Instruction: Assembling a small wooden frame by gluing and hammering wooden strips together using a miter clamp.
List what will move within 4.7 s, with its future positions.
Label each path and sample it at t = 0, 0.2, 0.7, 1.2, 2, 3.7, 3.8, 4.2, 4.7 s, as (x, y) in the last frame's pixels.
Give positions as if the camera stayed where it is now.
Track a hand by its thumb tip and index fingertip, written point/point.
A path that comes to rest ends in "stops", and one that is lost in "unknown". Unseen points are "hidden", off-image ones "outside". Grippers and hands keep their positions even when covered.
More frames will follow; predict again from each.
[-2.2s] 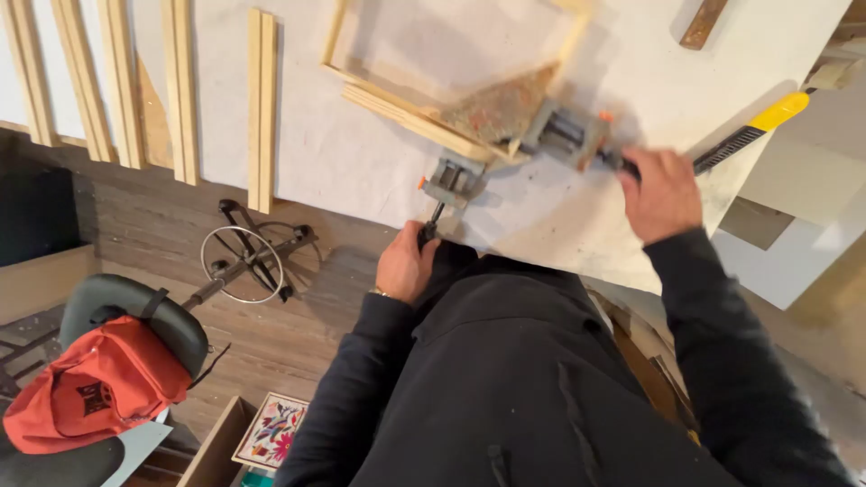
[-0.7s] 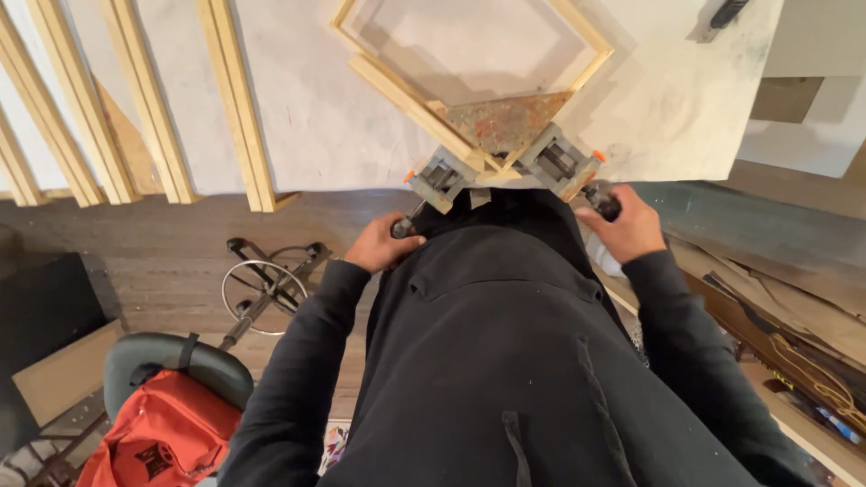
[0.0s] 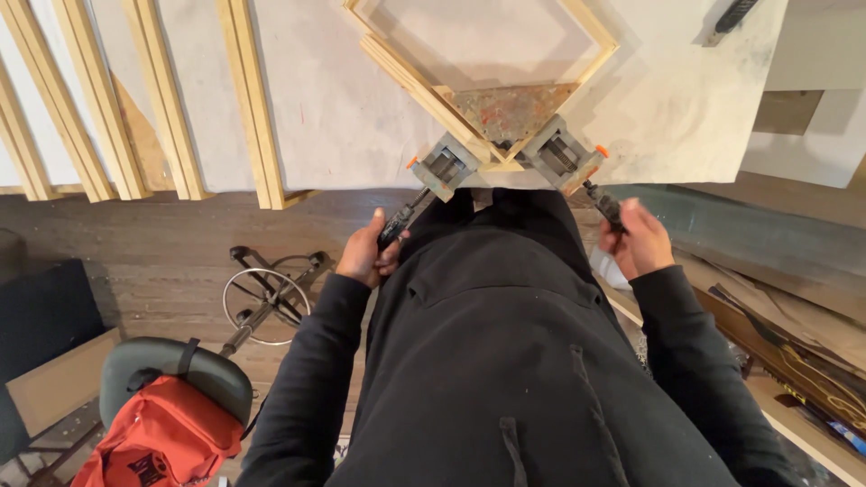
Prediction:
gray metal miter clamp: (503, 156) (506, 156) (514, 105) (505, 91) (509, 94) (515, 103) stops
rectangular wooden frame: (482, 41) (487, 41) (497, 27) (506, 16) outside outside outside outside (617, 66)
triangular chipboard block: (507, 111) (512, 111) (518, 48) (517, 33) (513, 42) (715, 97) stops
short wooden strip: (422, 96) (428, 95) (440, 53) (450, 42) (420, 15) (429, 42) stops
left hand: (377, 210)/(401, 236) (393, 226)/(387, 221) (366, 171)/(385, 204) (384, 173)/(374, 184) (478, 112)/(445, 69) unknown
right hand: (621, 207)/(621, 208) (631, 199)/(601, 215) (626, 166)/(639, 160) (552, 121)/(594, 72) (533, 109)/(577, 66) (601, 51)/(587, 41) (594, 53)/(576, 44) outside outside

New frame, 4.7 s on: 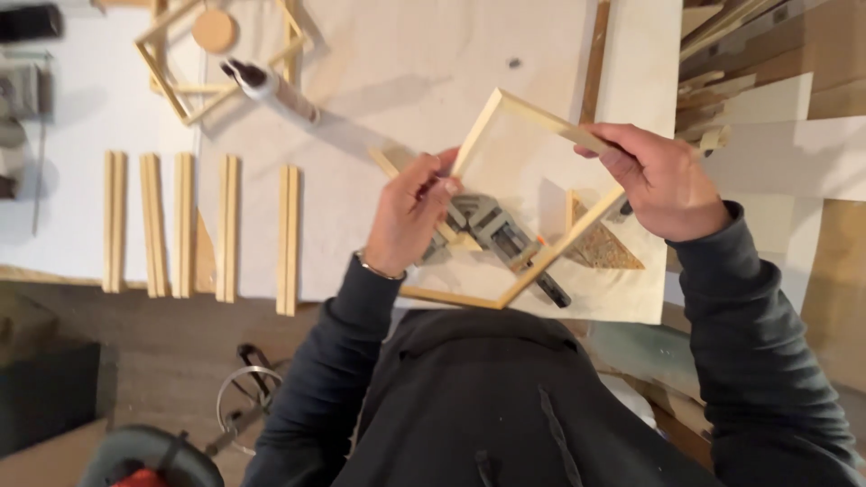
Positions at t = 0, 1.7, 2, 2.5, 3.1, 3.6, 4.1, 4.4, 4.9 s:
rectangular wooden frame: (503, 200) (462, 357) (443, 326) (479, 310) (497, 236) (255, 112) (167, 21) (220, 27) (217, 81)
left hand: (455, 181)/(463, 155) (359, 471)/(394, 447) (467, 442)/(436, 408) (447, 354)/(440, 304) (326, 308)/(315, 261) (166, 242)/(146, 217) (136, 77)/(147, 76) (180, 77)/(187, 83) (194, 166)/(202, 182)

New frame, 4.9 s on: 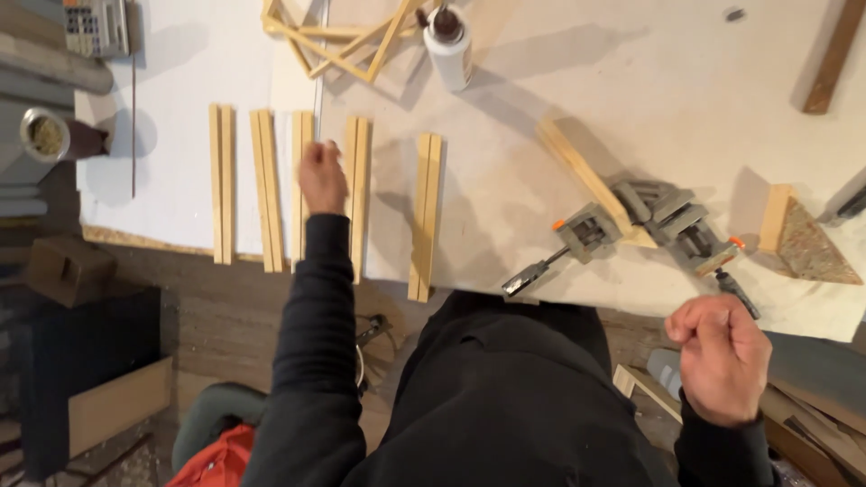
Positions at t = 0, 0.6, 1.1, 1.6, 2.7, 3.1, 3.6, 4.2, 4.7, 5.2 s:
pair of L-shaped wooden frame halves: (426, 216) (425, 204) (467, 314) (659, 356) (566, 332) (558, 323) (553, 317) (549, 316) stops
left hand: (330, 141)/(334, 158) (433, 246)/(416, 230) (465, 343)/(450, 320) (681, 365)/(704, 340) (608, 307)/(605, 311) (607, 300)/(610, 299) (597, 292)/(597, 302) (597, 297)/(599, 302) (592, 308)/(588, 298) (594, 303)/(592, 297)
right hand: (711, 304)/(692, 319) (683, 308)/(666, 343) (662, 341)/(658, 330) (759, 306)/(713, 299) (771, 331)/(758, 282) (744, 309)/(745, 279) (746, 311)/(740, 277) (745, 303)/(740, 281) (742, 299)/(734, 278) (732, 297)/(718, 273)

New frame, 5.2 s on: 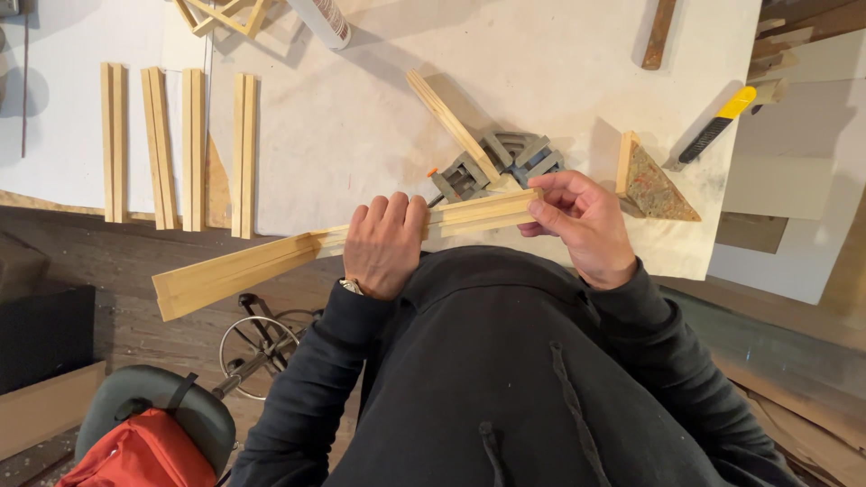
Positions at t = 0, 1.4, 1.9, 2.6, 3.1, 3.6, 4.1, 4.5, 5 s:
pair of L-shaped wooden frame halves: (368, 235) (372, 238) (370, 238) (371, 241) (351, 254) (287, 292) (287, 296) (289, 252) (351, 235)
white glue bottle with brown nozzle: (322, 22) (322, 22) (322, 22) (322, 22) (322, 22) (322, 22) outside outside (698, 43)
left hand: (416, 219)/(413, 211) (414, 215)/(408, 223) (414, 217)/(407, 223) (412, 225)/(410, 223) (415, 229)/(407, 224) (334, 243)/(326, 245) (331, 246)/(321, 248) (349, 212)/(342, 210) (418, 201)/(410, 203)
right hand: (536, 203)/(530, 185) (523, 208)/(520, 214) (522, 209)/(524, 218) (510, 230)/(513, 183) (471, 223)/(469, 190) (338, 135)/(339, 118) (361, 17)/(358, 7) (399, 12)/outside (787, 13)/(712, 12)

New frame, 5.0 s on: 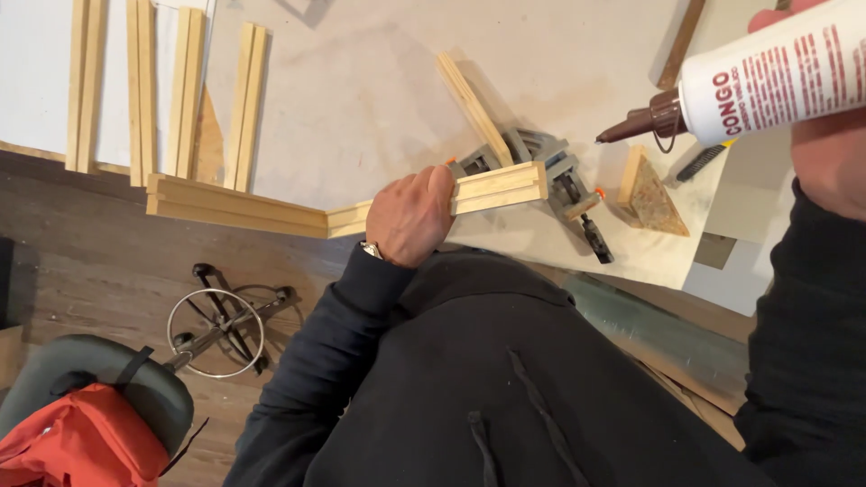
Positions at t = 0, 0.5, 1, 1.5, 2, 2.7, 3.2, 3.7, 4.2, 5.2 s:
pair of L-shaped wooden frame halves: (372, 215) (389, 230) stops
white glue bottle with brown nozzle: (771, 78) (774, 140) (749, 141) (738, 140) (736, 145) (737, 146) (745, 148) (750, 153) (750, 173) (755, 167)
left hand: (448, 190)/(440, 191) (470, 202)/(464, 206) (472, 208)/(464, 211) (465, 210)/(462, 212) (467, 211)/(462, 211) (467, 210)/(463, 212) (468, 210)/(462, 211) (468, 212)/(463, 211) stops
right hand: outside/(800, 50) (825, 174)/(787, 102) (780, 163)/(762, 105) (762, 157)/(741, 106) (756, 157)/(735, 105) (758, 160)/(736, 107) (761, 160)/(737, 101) (773, 161)/(744, 104) (781, 183)/(746, 125) (780, 176)/(746, 117)

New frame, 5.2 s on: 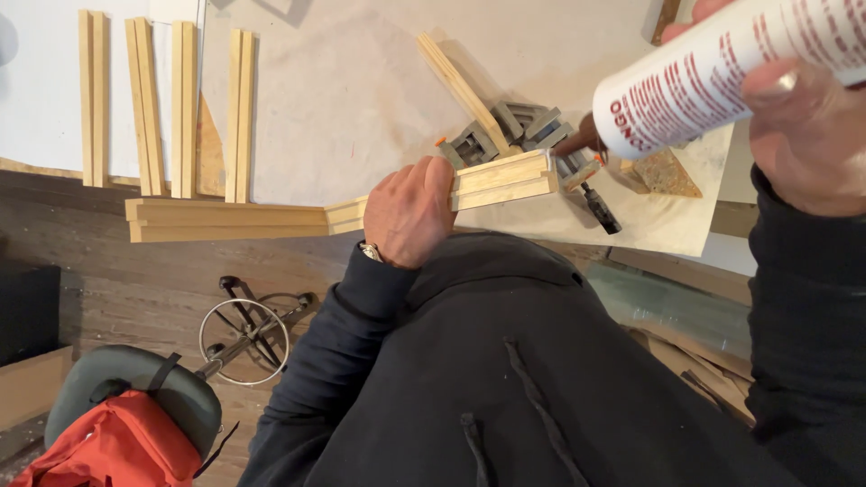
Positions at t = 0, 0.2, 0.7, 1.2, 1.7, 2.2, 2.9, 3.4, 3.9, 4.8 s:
short wooden strip: (464, 93) (464, 93) (464, 93) (464, 93) (464, 93) (464, 93) (464, 93) (464, 93) (464, 93) (485, 113)
pair of L-shaped wooden frame halves: (368, 211) (369, 210) (369, 212) (369, 213) (368, 212) (366, 213) (262, 282) (244, 341) (231, 254) (378, 194)
white glue bottle with brown nozzle: (712, 76) (710, 93) (695, 100) (705, 103) (712, 97) (724, 41) (295, 63) outside outside hidden
left hand: (443, 184)/(440, 182) (444, 185)/(440, 183) (444, 186)/(439, 185) (445, 186)/(439, 186) (445, 186)/(439, 183) (437, 191)/(433, 190) (316, 243)/(308, 241) (277, 299)/(269, 291) (279, 225)/(274, 215) (436, 187)/(429, 177)
right hand: (743, 85)/(706, 33) (732, 103)/(713, 53) (725, 108)/(705, 56) (735, 119)/(719, 64) (750, 115)/(724, 47) (836, 30)/(801, 16) (322, 49)/(306, 77) outside (335, 98)/(347, 127) (506, 166)/(508, 136)

